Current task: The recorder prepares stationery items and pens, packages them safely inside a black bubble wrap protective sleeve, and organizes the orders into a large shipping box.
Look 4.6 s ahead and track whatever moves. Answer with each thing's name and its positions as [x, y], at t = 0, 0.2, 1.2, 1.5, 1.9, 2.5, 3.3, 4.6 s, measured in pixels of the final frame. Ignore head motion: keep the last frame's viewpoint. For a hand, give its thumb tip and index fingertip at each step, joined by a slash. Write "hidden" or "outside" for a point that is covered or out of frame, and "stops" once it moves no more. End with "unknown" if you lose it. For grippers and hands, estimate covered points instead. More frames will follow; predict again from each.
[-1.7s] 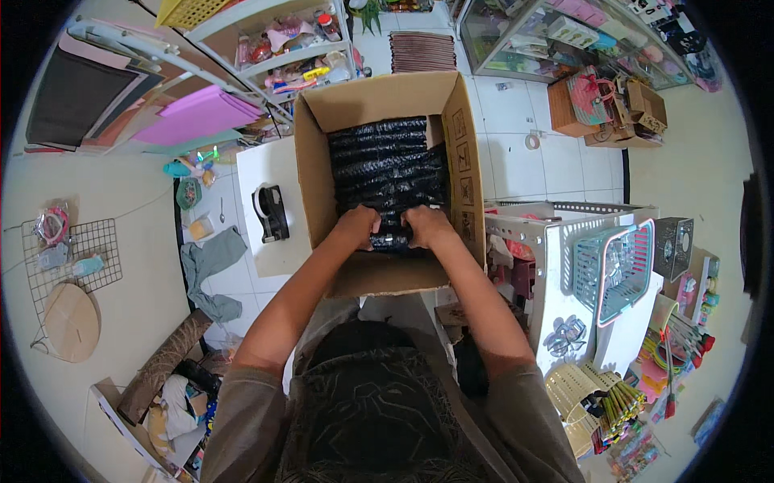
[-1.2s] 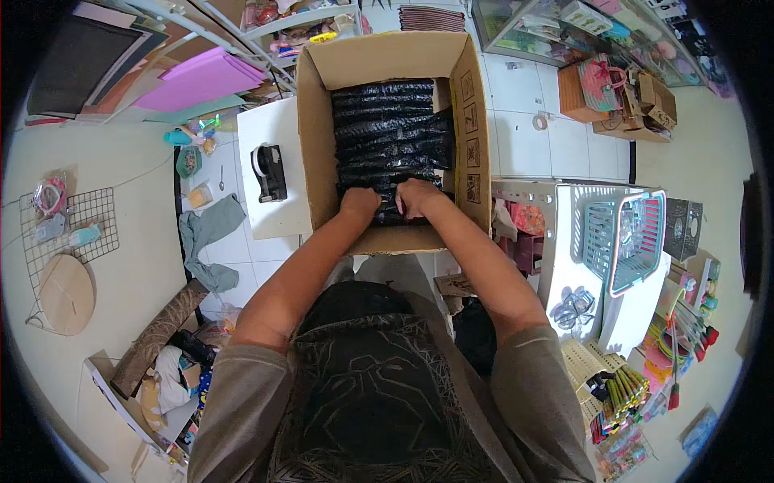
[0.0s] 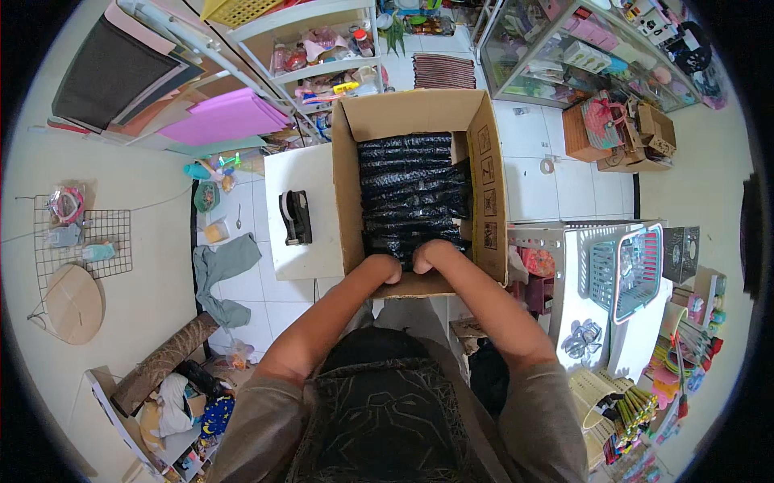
worn cardboard box of bubble wrap sheets: hidden hidden [487, 356] [487, 356] [484, 367] [468, 385] [485, 407] [485, 407]
black bubble wrap sheet: hidden hidden hidden hidden hidden [452, 358] [453, 371] [469, 382]
left hand: [386, 278]/[384, 278] [398, 241]/[399, 235] [505, 427]/[525, 429] [487, 420]/[504, 415] [449, 366]/[457, 365] [424, 378]/[429, 378] [427, 377]/[452, 379] [458, 373]/[465, 371]
right hand: [421, 268]/[421, 265] [426, 229]/[424, 228] [490, 452]/[511, 451] [480, 431]/[502, 427] [451, 394]/[463, 382] [449, 376]/[471, 376] [445, 381]/[455, 388] [456, 398]/[474, 395]

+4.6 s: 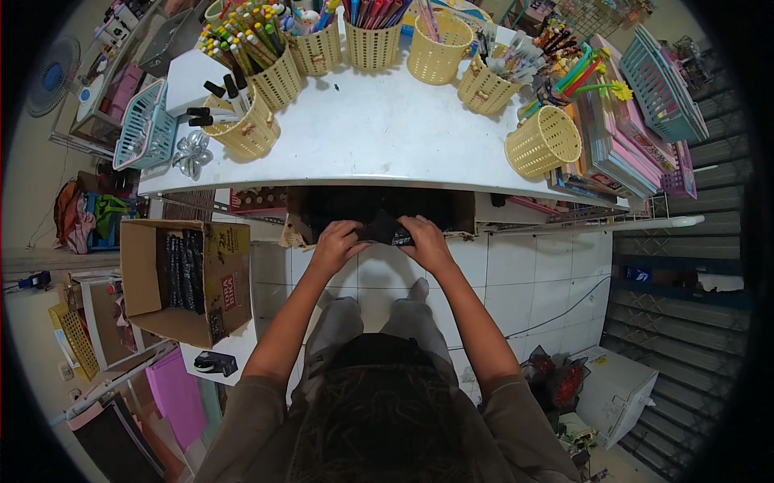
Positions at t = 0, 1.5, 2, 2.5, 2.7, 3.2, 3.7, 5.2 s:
black bubble wrap sheet: [381, 229] [380, 125] [377, 129] [375, 116] stops
white marker with black cap: hidden hidden hidden hidden hidden [235, 133] [276, 127] [391, 153]
left hand: [362, 244]/[358, 236] [358, 160]/[372, 130] [344, 162]/[356, 123] [345, 160]/[345, 131] [270, 147]/[262, 132] [216, 158]/[207, 131] [254, 153]/[245, 122] [327, 184]/[330, 161]
right hand: [405, 244]/[399, 224] [402, 142]/[411, 111] [412, 149]/[414, 114] [412, 126]/[411, 112] [314, 129]/[308, 112] [224, 144]/[220, 122] [283, 114]/[281, 86] [414, 141]/[419, 130]

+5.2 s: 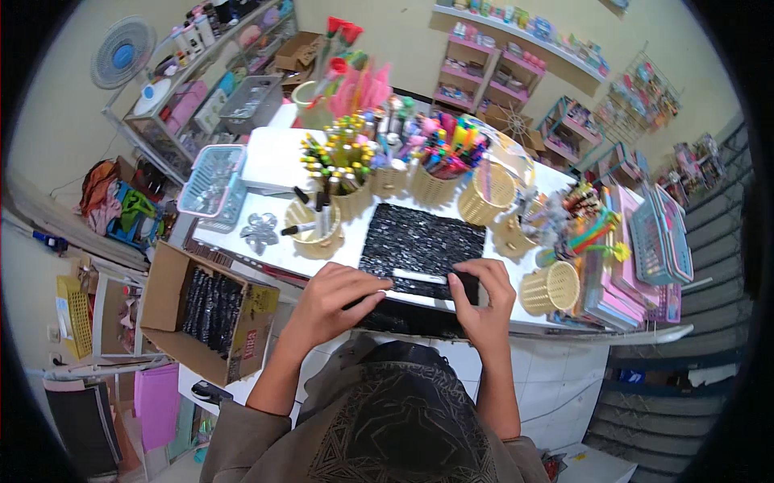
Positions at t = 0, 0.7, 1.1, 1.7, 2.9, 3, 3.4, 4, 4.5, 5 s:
white marker with black cap: hidden [292, 232] [299, 229] [418, 271] [423, 278] [423, 277] stops
white marker with black cap: hidden hidden hidden [324, 210] [324, 210] [324, 210] [324, 210] [323, 212] [334, 228] [422, 277]
left hand: [376, 298]/[385, 283] [290, 245]/[287, 227] [297, 248]/[291, 221] [384, 280]/[392, 262] [398, 283]/[401, 266] [396, 283]/[400, 265] [390, 293]/[389, 275] [319, 230]/[317, 206] [325, 243]/[326, 219] [394, 284]/[400, 268]
right hand: [451, 278]/[457, 270] [304, 249]/[301, 225] [310, 241]/[309, 222] [453, 279]/[456, 267] [445, 288]/[448, 273] [444, 287]/[448, 272] [454, 284]/[464, 275] [327, 225]/[333, 198] [354, 237]/[360, 214] [458, 287]/[459, 275]

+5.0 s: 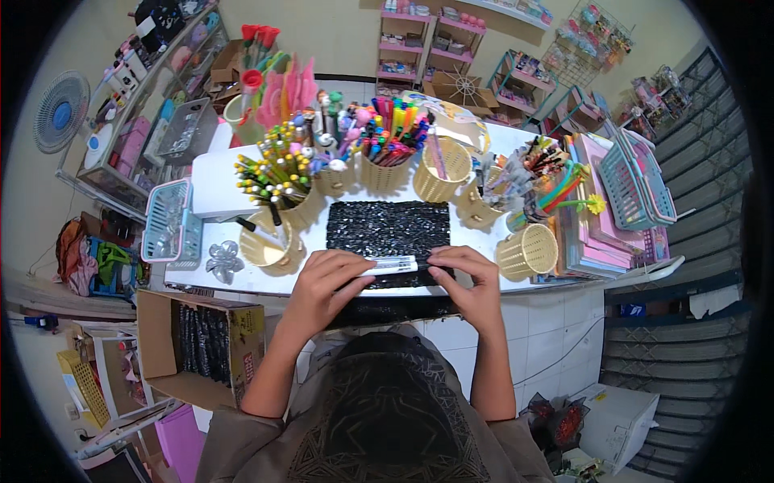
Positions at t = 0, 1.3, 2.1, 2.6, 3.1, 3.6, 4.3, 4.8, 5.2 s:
left hand: [367, 282]/[369, 266] [376, 276]/[382, 259] [376, 275]/[382, 259] [383, 278]/[384, 259] [378, 273]/[382, 260] [380, 259]/[381, 253] [379, 245]/[376, 240] [380, 258]/[378, 245] [380, 246]/[378, 236]
right hand: [432, 271]/[430, 259] [413, 289]/[412, 279] [409, 286]/[411, 278] [412, 270]/[416, 264] [410, 278]/[409, 260] [409, 280]/[406, 269] [406, 265]/[399, 246] [406, 260]/[401, 245] [410, 250]/[406, 235]

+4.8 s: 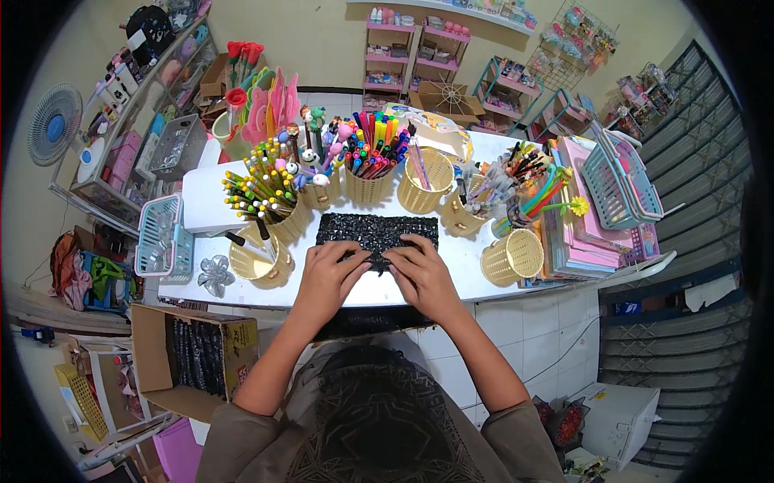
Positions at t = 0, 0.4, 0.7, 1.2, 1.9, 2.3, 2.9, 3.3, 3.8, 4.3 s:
left hand: [367, 269]/[365, 255] [367, 256]/[365, 247] [366, 253]/[365, 247] [369, 255]/[361, 243] [359, 266]/[358, 253] [362, 266]/[356, 255] [363, 262]/[357, 247] [370, 256]/[361, 237] [367, 251]/[373, 236] [378, 254]/[373, 225]
right hand: [394, 270]/[387, 255] [397, 259]/[392, 245] [396, 266]/[395, 245] [398, 262]/[396, 240] [403, 259]/[401, 250] [405, 260]/[403, 253] [397, 264]/[400, 245] [395, 259]/[397, 239] [398, 245]/[402, 239] [397, 253]/[395, 230]

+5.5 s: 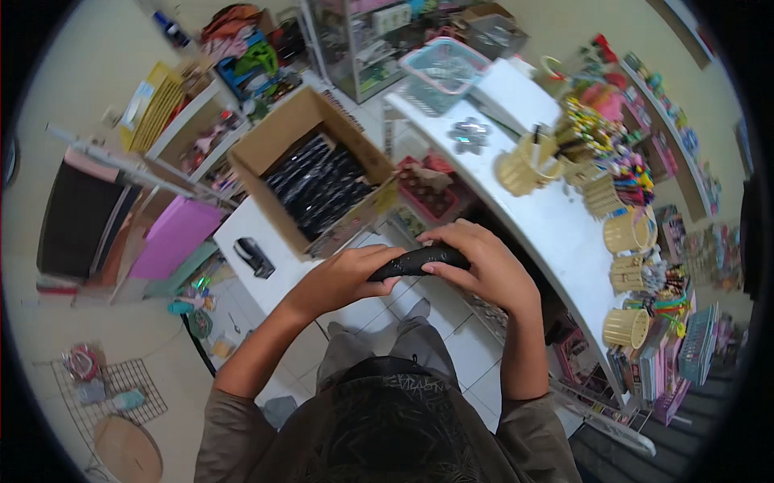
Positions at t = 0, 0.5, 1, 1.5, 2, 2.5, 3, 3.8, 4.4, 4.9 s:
black bubble wrap sheet: [414, 261] [265, 284] [266, 287] [272, 279] [273, 277] [272, 284] [268, 267] [320, 176] [327, 168] [328, 170]
left hand: [395, 286]/[406, 256] [266, 302]/[269, 291] [270, 289]/[275, 286] [275, 284]/[279, 280] [276, 283]/[281, 279] [274, 288]/[278, 284] [268, 278]/[269, 265] [319, 194]/[305, 171] [315, 182]/[304, 171] [317, 179]/[315, 170]
right hand: [428, 270]/[425, 241] [258, 279]/[254, 240] [278, 266]/[283, 262] [280, 272]/[280, 272] [284, 274]/[285, 273] [290, 282]/[290, 281] [281, 279]/[276, 267] [323, 181]/[329, 157] [323, 172]/[341, 156] [331, 182]/[318, 152]

